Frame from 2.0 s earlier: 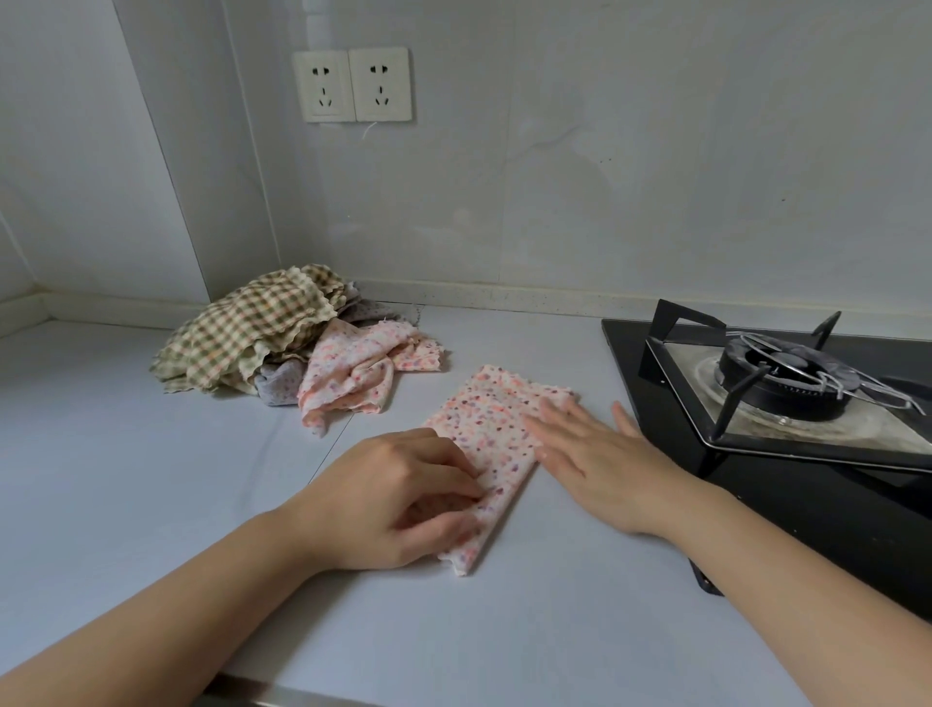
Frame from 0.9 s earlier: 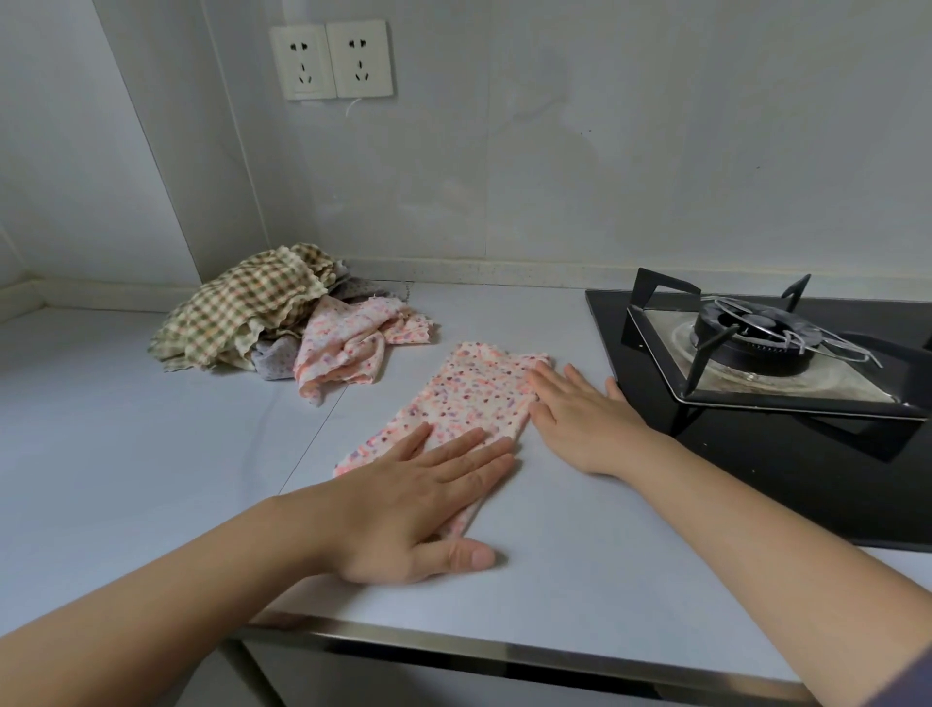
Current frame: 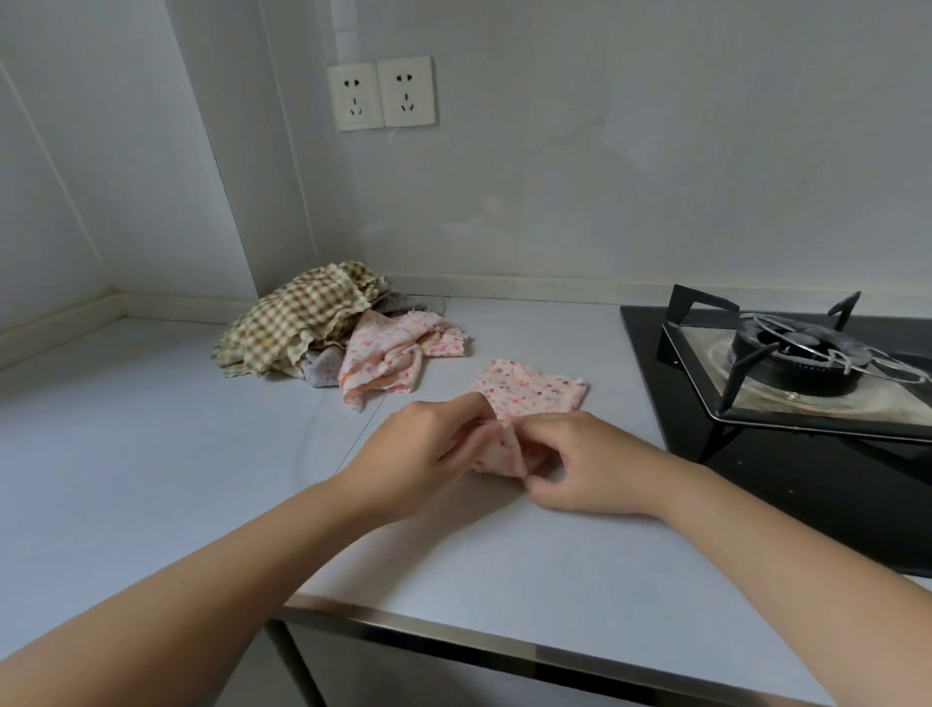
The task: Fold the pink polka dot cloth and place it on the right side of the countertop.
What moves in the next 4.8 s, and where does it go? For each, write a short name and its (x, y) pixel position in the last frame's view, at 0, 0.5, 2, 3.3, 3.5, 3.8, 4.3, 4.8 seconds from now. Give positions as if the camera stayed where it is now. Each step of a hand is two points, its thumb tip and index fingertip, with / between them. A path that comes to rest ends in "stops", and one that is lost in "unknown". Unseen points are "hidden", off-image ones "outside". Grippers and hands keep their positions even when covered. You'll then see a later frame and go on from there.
pink polka dot cloth: (517, 415) (500, 415) (503, 441) (497, 402) (517, 429) (522, 442) (534, 424) (518, 423)
left hand: (498, 422)/(485, 435) (409, 415)/(440, 396) (460, 433)/(448, 404) (462, 371)/(470, 378) (467, 381)/(473, 385) (479, 394)/(480, 408) (501, 443)/(510, 424) (497, 428)/(475, 413)
right hand: (527, 482)/(493, 456) (521, 436)/(482, 434) (540, 421)/(549, 390) (552, 375)/(548, 378) (561, 359)/(557, 370) (555, 369)/(538, 382) (578, 349)/(563, 382) (560, 363)/(560, 394)

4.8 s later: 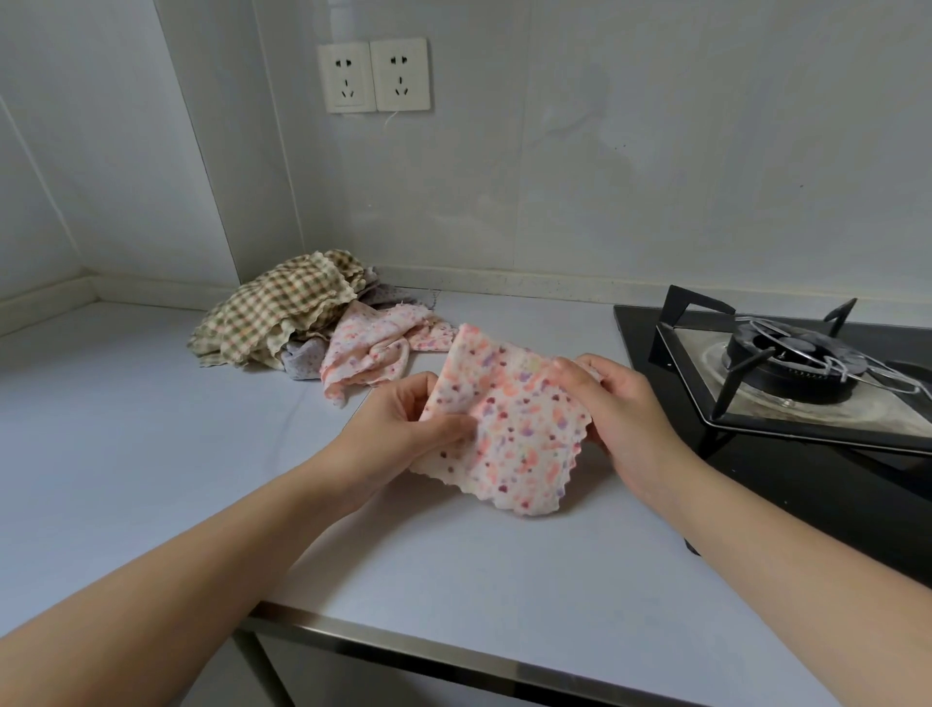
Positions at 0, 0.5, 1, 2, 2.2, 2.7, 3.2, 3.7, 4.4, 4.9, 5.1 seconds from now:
pink polka dot cloth: (507, 423) (501, 451) (498, 441) (635, 222) outside hidden hidden hidden outside outside outside
left hand: (484, 428)/(462, 411) (481, 410)/(492, 418) (451, 397)/(460, 413) (518, 321)/(531, 346) (637, 234)/(673, 239) outside outside outside outside outside outside
right hand: (552, 361)/(552, 393) (534, 384)/(526, 396) (545, 390)/(527, 399) (603, 324)/(594, 363) (748, 237)/(716, 238) outside unknown

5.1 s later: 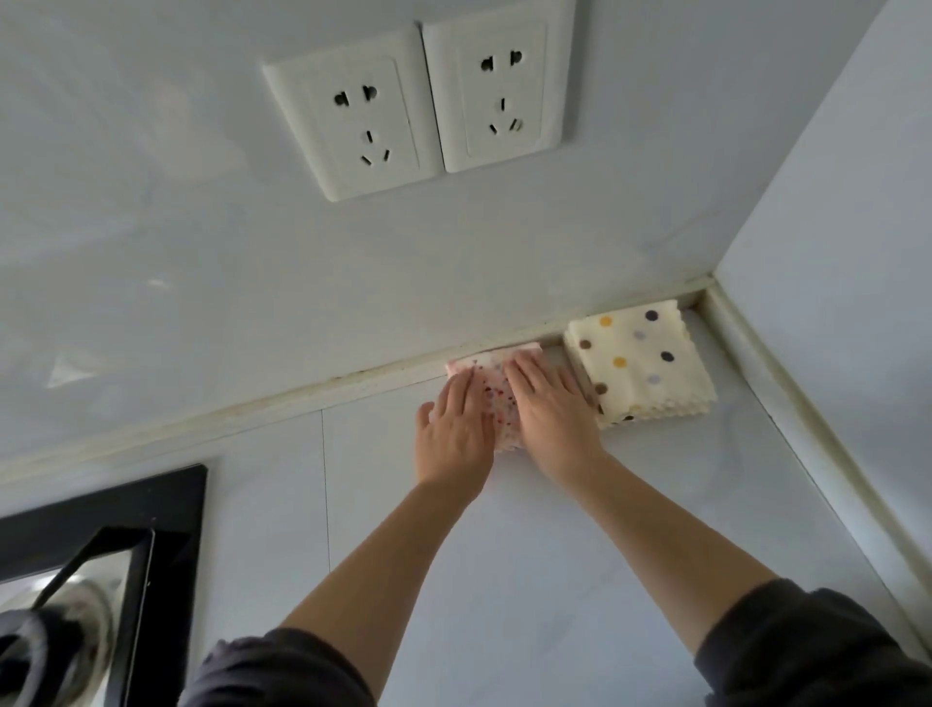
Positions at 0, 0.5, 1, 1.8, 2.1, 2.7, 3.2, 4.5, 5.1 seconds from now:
pink polka dot cloth: (498, 394) (476, 414) (308, 636) hidden hidden hidden hidden hidden hidden
left hand: (481, 410)/(475, 374) (461, 438)/(449, 388) outside outside outside outside outside outside outside
right hand: (522, 408)/(516, 362) (516, 414)/(505, 359) outside/(49, 694) outside outside outside outside outside outside

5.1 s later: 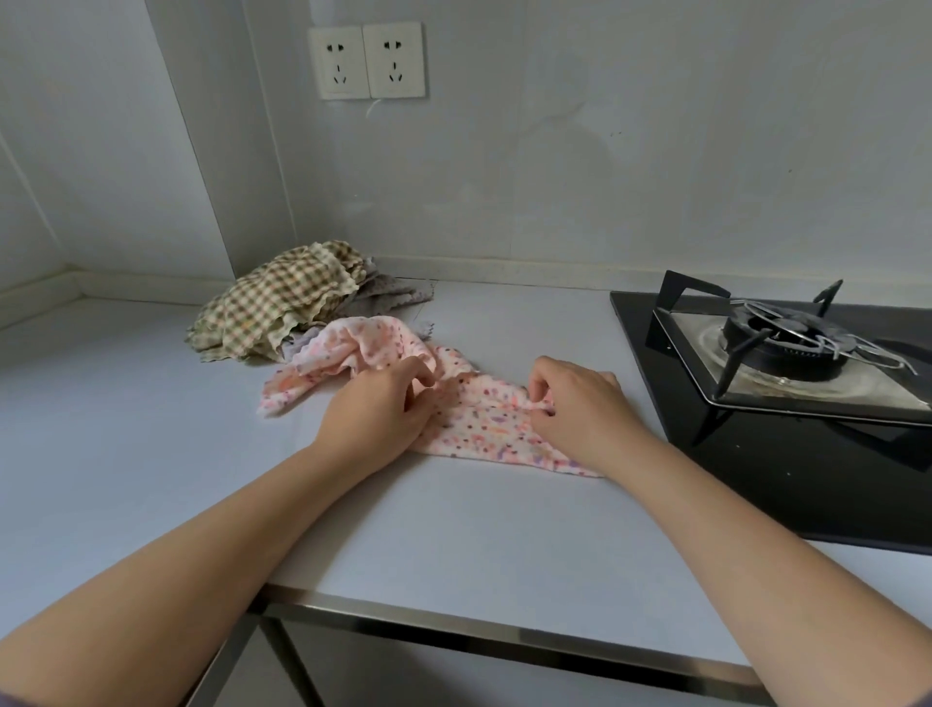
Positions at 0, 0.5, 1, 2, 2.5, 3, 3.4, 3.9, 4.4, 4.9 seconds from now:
pink polka dot cloth: (488, 423) (491, 434) (486, 428) (527, 406) (549, 339) (550, 227) (516, 491) (517, 452) stops
left hand: (433, 386)/(430, 382) (418, 405)/(435, 366) (385, 398)/(396, 389) (482, 376)/(465, 377) (384, 254)/(388, 249) (400, 179)/(381, 176) (390, 571)/(414, 584) (391, 403)/(385, 429) (403, 407)/(409, 375) (456, 391)/(448, 385)
right hand: (538, 407)/(534, 399) (509, 389)/(508, 397) (538, 393)/(554, 392) (566, 330)/(598, 340) (699, 151)/(690, 182) (731, 135)/(722, 173) (667, 552)/(660, 570) (614, 395)/(629, 414) (615, 404)/(598, 373) (540, 400)/(542, 384)

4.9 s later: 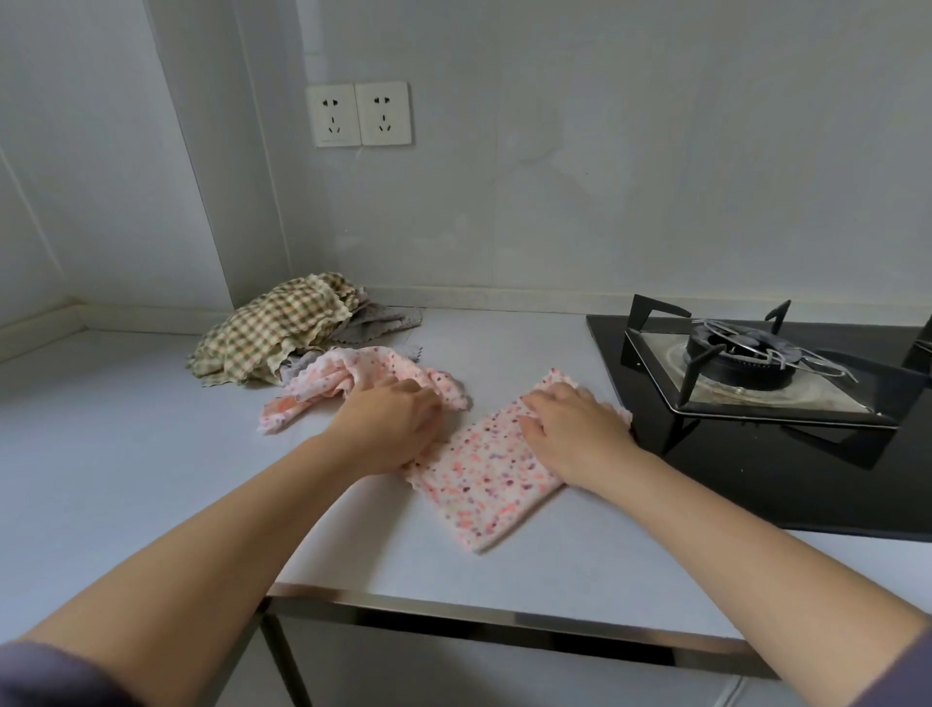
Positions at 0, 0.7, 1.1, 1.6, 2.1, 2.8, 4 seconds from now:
pink polka dot cloth: (498, 466) (510, 470) (506, 471) (513, 434) (505, 421) (518, 398) (503, 411)
left hand: (443, 408)/(436, 404) (502, 439)/(502, 398) (493, 419)/(492, 395) (522, 475)/(514, 456) (425, 403)/(458, 385) (479, 369)/(448, 413) (502, 444)/(499, 422)
right hand: (521, 414)/(523, 401) (536, 405)/(548, 376) (528, 413)/(513, 384) (579, 429)/(511, 389) (536, 443)/(503, 419) (539, 355)/(544, 390) (559, 425)/(515, 398)

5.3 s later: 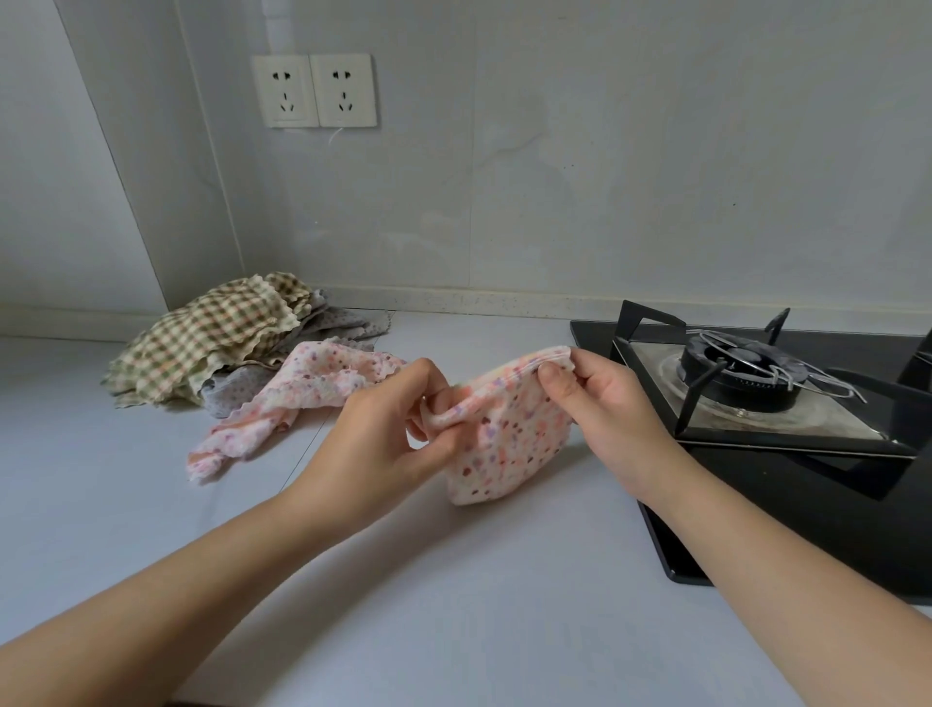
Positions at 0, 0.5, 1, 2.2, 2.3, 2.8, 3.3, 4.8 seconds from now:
pink polka dot cloth: (505, 430) (539, 470) (504, 486) (516, 424) (513, 435) (494, 451) (793, 338) outside
left hand: (469, 430)/(442, 420) (494, 504)/(498, 498) (436, 510)/(455, 518) (477, 492)/(496, 452) (490, 452)/(502, 438) (448, 386)/(463, 407) (705, 264)/(729, 294) outside
right hand: (542, 368)/(518, 371) (544, 356)/(543, 396) (508, 389)/(529, 431) (572, 346)/(559, 384) (561, 349)/(555, 391) (531, 375)/(533, 416) (842, 231)/(806, 297) outside

